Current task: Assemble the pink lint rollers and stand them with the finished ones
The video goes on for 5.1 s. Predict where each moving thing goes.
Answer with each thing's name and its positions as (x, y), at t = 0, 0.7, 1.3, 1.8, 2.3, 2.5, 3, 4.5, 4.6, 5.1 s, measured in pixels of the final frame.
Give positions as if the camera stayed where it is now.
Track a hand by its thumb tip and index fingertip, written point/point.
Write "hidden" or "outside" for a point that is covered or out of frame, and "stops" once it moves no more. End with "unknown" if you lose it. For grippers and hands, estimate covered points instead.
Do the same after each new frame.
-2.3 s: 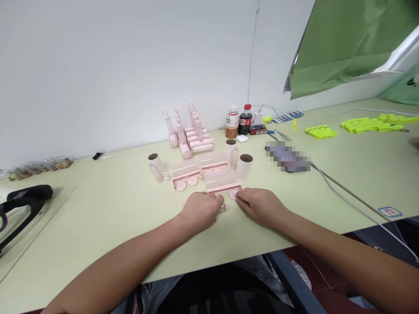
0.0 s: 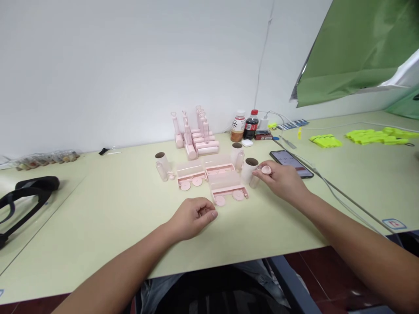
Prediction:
pink heart-loop handle cap: (266, 170) (279, 166) (260, 178) stops
pink roller head frame: (179, 141) (179, 141) (179, 141) (179, 141) (179, 141) (180, 141) (174, 140) (217, 163) (222, 164) (245, 159)
translucent roller cover: hidden hidden hidden hidden hidden hidden (171, 143) (195, 163) (191, 163) (200, 192)
white adhesive roll: hidden hidden hidden hidden hidden hidden hidden (208, 170) (212, 171) (234, 164)
clear pink roller handle: (176, 126) (176, 126) (176, 126) (176, 126) (176, 126) (178, 126) (168, 125) (244, 151) (249, 152) (271, 150)
pink heart-loop handle cap: (174, 115) (174, 115) (174, 115) (174, 115) hidden hidden hidden (281, 139) (286, 137) (307, 137)
left hand: (215, 213)/(213, 217) (215, 213)/(213, 218) (215, 215)/(213, 220) (204, 198)/(204, 203) (169, 126)/(174, 111) (175, 123)/(176, 113) (166, 118)/(165, 116) (209, 167)/(199, 152) (203, 166)/(196, 154) (205, 204)/(203, 188)
right hand: (254, 172)/(259, 173) (267, 164)/(276, 168) (258, 180)/(257, 179) (263, 176)/(260, 164) (234, 192)/(231, 196) (221, 200)/(218, 206) (216, 193)/(215, 198) (240, 141)/(230, 154) (255, 137)/(240, 152) (278, 134)/(260, 149)

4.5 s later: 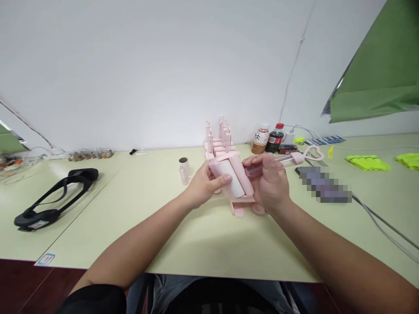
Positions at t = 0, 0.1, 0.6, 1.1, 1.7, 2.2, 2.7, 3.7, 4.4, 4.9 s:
pink roller head frame: (241, 173) (247, 174) (270, 172) (259, 179) (252, 182) (215, 192) (234, 194) (228, 209) (246, 244) (246, 244)
translucent roller cover: (217, 170) (214, 170) (217, 199) (216, 189) (216, 187) hidden hidden hidden (211, 188) (211, 188)
white adhesive roll: (231, 179) (235, 180) (257, 176) (247, 185) (242, 187) (205, 189) (223, 197) (213, 191) (213, 208) (209, 208)
clear pink roller handle: (272, 164) (277, 165) (299, 166) (284, 170) (278, 173) (243, 212) (246, 218) hidden hidden hidden
pink heart-loop handle cap: (310, 155) (316, 154) (342, 156) (317, 160) (309, 164) (280, 241) (262, 230) hidden hidden hidden
round pink end cap: hidden hidden hidden hidden hidden hidden (236, 190) (214, 180) (226, 208) (223, 208)
left hand: (233, 176)/(222, 160) (228, 174)/(219, 162) (222, 212)/(221, 195) (221, 204)/(221, 188) (226, 196)/(221, 177) (216, 189)/(218, 177) (232, 209)/(233, 187) (223, 198)/(215, 180) (214, 217)/(222, 201) (210, 219)/(217, 206)
right hand: (267, 154)/(255, 165) (284, 151)/(266, 164) (308, 151)/(287, 163) (281, 157)/(269, 169) (274, 162)/(263, 172) (237, 193)/(230, 181) (232, 201)/(232, 189) (242, 190)/(236, 193) (229, 209)/(219, 204) (225, 207)/(216, 206)

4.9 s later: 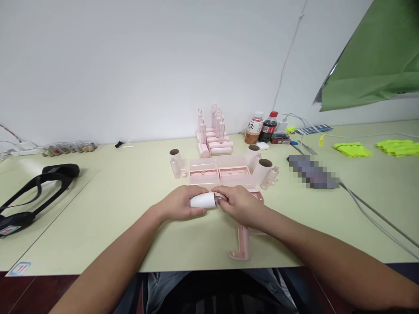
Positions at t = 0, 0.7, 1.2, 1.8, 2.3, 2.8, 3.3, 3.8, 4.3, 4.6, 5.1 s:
pink roller head frame: (243, 242) (243, 242) (243, 242) (243, 242) (243, 242) (243, 242) (243, 242) (243, 242) (243, 242) (246, 231) (206, 205)
white adhesive roll: (203, 201) (194, 185) (210, 188) (212, 187) (216, 183) (217, 181) (175, 176) (180, 180) stops
clear pink roller handle: hidden hidden hidden hidden (271, 214) (271, 214) hidden hidden hidden hidden (219, 205)
round pink end cap: (217, 200) (217, 211) stops
round pink end cap: hidden hidden (193, 192) (194, 191) (198, 218) (201, 215) (200, 211) (200, 211) hidden hidden hidden
left hand: (204, 212)/(211, 198) (199, 197)/(201, 185) (202, 203)/(208, 182) (198, 199)/(206, 185) (191, 201)/(197, 197) (204, 211)/(194, 210) (174, 171)/(174, 161) (186, 178)/(182, 164) (215, 213)/(211, 209) (233, 212)/(230, 214) (210, 202)/(212, 205)
right hand: (220, 199)/(211, 198) (218, 202)/(212, 191) (222, 190)/(219, 183) (225, 184)/(223, 181) (226, 180)/(228, 180) (228, 179)/(229, 177) (225, 183)/(222, 174) (223, 189)/(220, 188) (224, 186)/(223, 187) (223, 189)/(221, 188) (221, 213)/(222, 208)

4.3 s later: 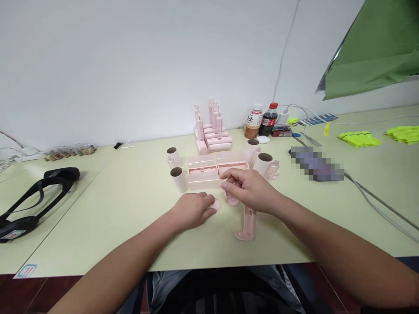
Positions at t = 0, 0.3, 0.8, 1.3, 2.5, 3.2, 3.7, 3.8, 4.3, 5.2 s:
pink roller head frame: (249, 223) (242, 232) (198, 205) (198, 204) (209, 193) (204, 198) (207, 194) stops
clear pink roller handle: hidden hidden (217, 204) (216, 203) (207, 226) (207, 209) (208, 209) (209, 211) (206, 215) (200, 200)
left hand: (214, 211)/(211, 207) (231, 210)/(230, 212) (206, 202)/(209, 204) (202, 201)/(214, 200) (203, 192)/(203, 195) (195, 204)/(192, 209) (191, 206)/(192, 212) (193, 204)/(192, 210) (198, 199)/(197, 201) (211, 208)/(209, 200)
right hand: (222, 184)/(222, 185) (220, 187)/(218, 186) (219, 212)/(220, 206) (217, 215)/(223, 215) (225, 229)/(214, 228) (224, 209)/(216, 211) (223, 211)/(217, 212) (222, 213)/(217, 212) (217, 219)/(214, 218) (204, 221)/(219, 220)

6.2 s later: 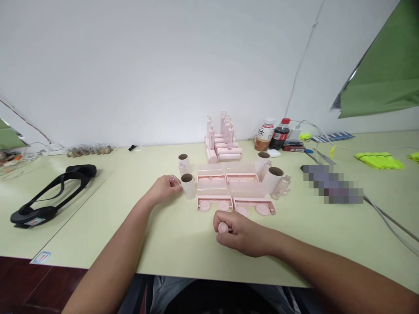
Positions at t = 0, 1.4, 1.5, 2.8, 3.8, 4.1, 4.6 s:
pink heart-loop handle cap: (223, 228) (180, 213) (173, 209) hidden (175, 186) stops
left hand: (184, 188)/(172, 190) (182, 218)/(178, 222) (178, 212)/(171, 217) (180, 195)/(185, 195) (170, 172)/(170, 171) stops
right hand: (219, 239)/(221, 235) (218, 249)/(202, 209) (218, 248)/(201, 212) (216, 249)/(204, 239) (218, 243)/(205, 236) (214, 245)/(204, 236) (273, 157)/(272, 147)

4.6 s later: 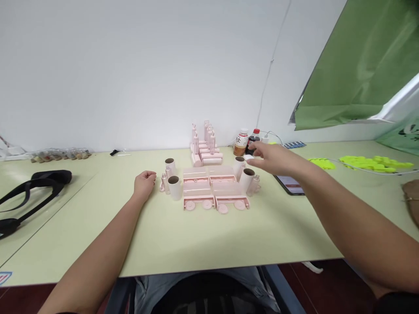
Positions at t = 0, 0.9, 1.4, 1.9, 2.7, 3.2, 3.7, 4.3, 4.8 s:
white adhesive roll: (246, 181) (247, 180) (258, 162) (197, 187) (209, 196) (208, 196) (207, 196) (203, 201) (211, 206)
round pink end cap: (223, 208) (223, 208) (223, 208) (222, 207) (221, 174) (217, 187) (215, 188) (205, 184) hidden
round pink end cap: (240, 205) (240, 205) (240, 205) (240, 205) (240, 205) (240, 205) (240, 205) (240, 205) (229, 209)
left hand: (155, 176)/(156, 174) (156, 176)/(156, 175) (144, 162)/(143, 160) (200, 175)/(200, 175) (214, 198)/(214, 191) (216, 201)/(213, 190) (214, 198)/(212, 190) (206, 190)/(204, 181) (200, 185)/(194, 194)
right hand: (247, 160)/(246, 152) (244, 177)/(244, 159) (254, 165)/(255, 147) (222, 210)/(220, 211) (223, 178)/(221, 171) (221, 190)/(222, 192) (219, 196)/(216, 189) (239, 189)/(239, 193) (232, 215)/(224, 210)

